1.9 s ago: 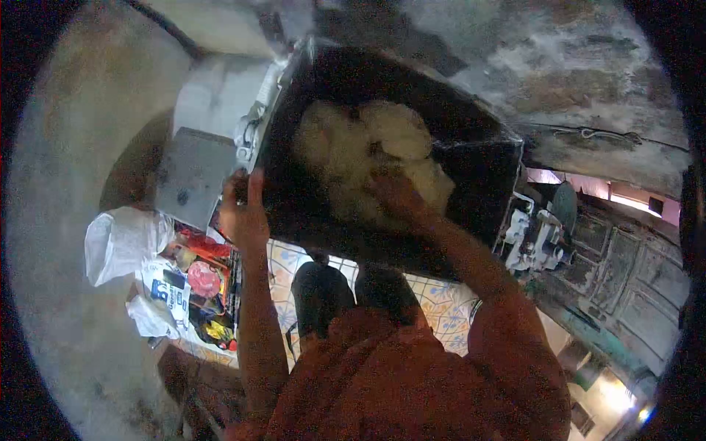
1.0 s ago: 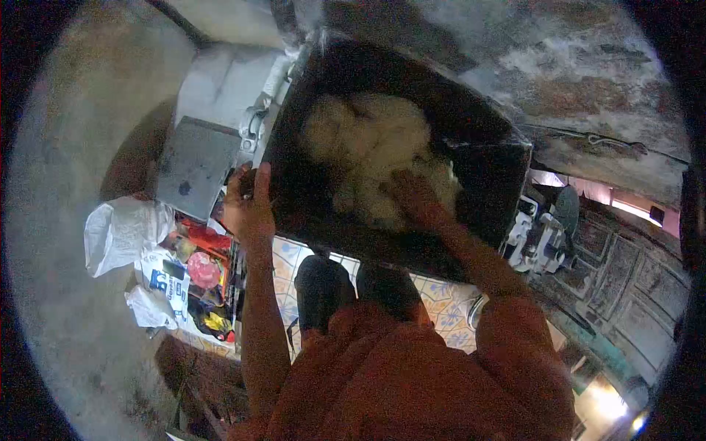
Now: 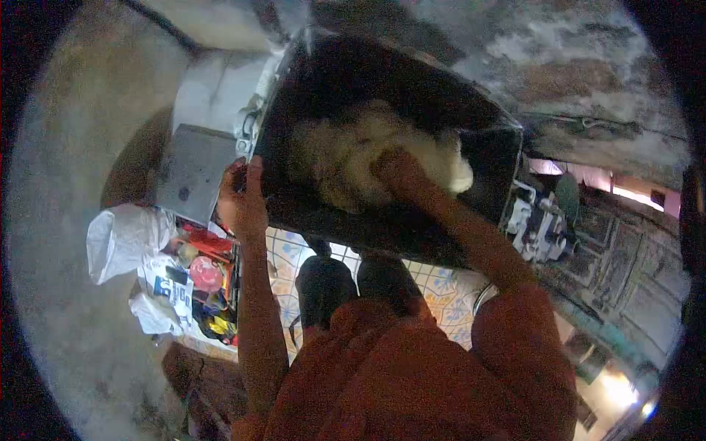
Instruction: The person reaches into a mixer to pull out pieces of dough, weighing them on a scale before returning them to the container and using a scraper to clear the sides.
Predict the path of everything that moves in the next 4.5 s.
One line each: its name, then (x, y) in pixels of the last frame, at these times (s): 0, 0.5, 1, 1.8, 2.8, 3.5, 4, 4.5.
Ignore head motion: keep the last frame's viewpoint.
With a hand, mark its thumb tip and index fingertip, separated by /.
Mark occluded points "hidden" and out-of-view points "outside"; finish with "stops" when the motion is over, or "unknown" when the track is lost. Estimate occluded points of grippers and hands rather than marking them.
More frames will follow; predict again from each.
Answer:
small piece of pale dough: hidden hidden hidden hidden (422, 124) (435, 231) (337, 244) (359, 266)
left hand: (256, 163)/(245, 164) (257, 165)/(245, 165) (259, 163)/(248, 166) (259, 162)/(248, 164) (258, 166)/(244, 167) (373, 252)/(340, 200) (332, 237)/(330, 212) (373, 296)/(355, 245)
right hand: (392, 177)/(379, 164) (416, 209)/(409, 194) (397, 181)/(388, 167) (409, 147)/(394, 127) (415, 155)/(418, 151) (487, 217)/(444, 201) (393, 315)/(391, 239) (384, 260)/(385, 232)

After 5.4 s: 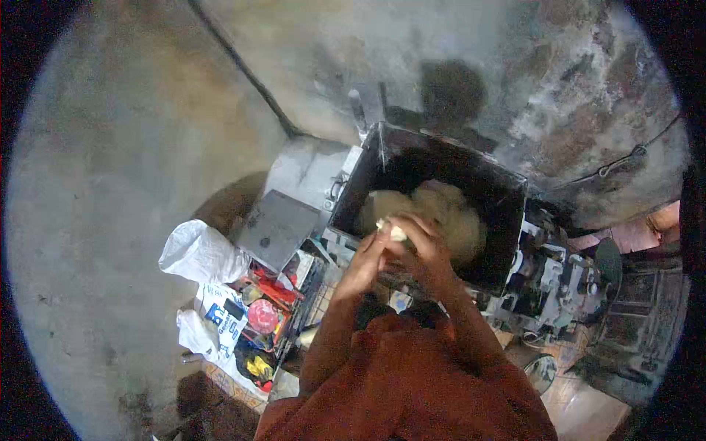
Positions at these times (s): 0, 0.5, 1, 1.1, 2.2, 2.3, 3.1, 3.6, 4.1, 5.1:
small piece of pale dough: (394, 232) (383, 235) (388, 237) (381, 238) (381, 250) (386, 248) (397, 249) (373, 236) (385, 247) (348, 233)
left hand: (382, 228)/(399, 235) (395, 244)/(390, 221) (391, 236)/(396, 225) (389, 240)/(392, 231) (390, 259)/(387, 233) (377, 251)/(375, 237) (396, 256)/(393, 249) (369, 238)/(385, 248) (387, 251)/(387, 239) (356, 238)/(361, 234)
right hand: (393, 244)/(396, 215) (406, 225)/(397, 218) (422, 213)/(427, 189) (411, 220)/(416, 194) (391, 247)/(392, 235) (405, 233)/(399, 231) (408, 237)/(416, 205) (382, 259)/(385, 230) (411, 228)/(413, 214) (448, 212)/(423, 205)

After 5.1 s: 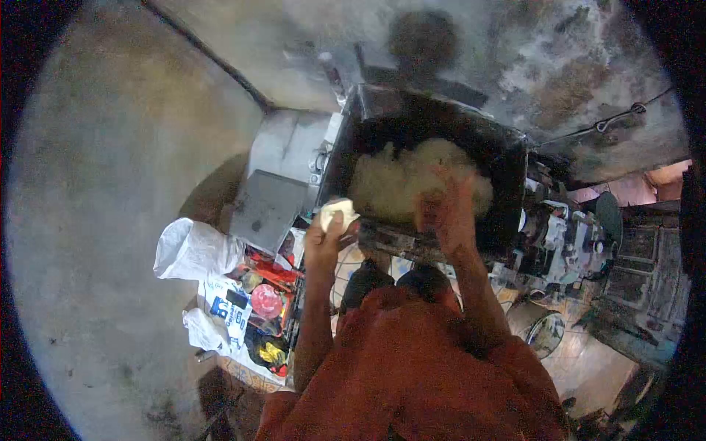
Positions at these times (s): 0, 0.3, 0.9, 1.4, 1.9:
small piece of pale dough: (338, 214) (368, 216) (388, 233) (368, 237) (472, 206)
left hand: (348, 219)/(352, 213) (379, 219)/(382, 215) (382, 251)/(372, 235) (373, 243)/(357, 220) (337, 249)/(318, 216)
right hand: (450, 181)/(420, 173) (426, 193)/(403, 168) (388, 238)/(390, 220) (399, 236)/(411, 197) (470, 203)/(479, 181)

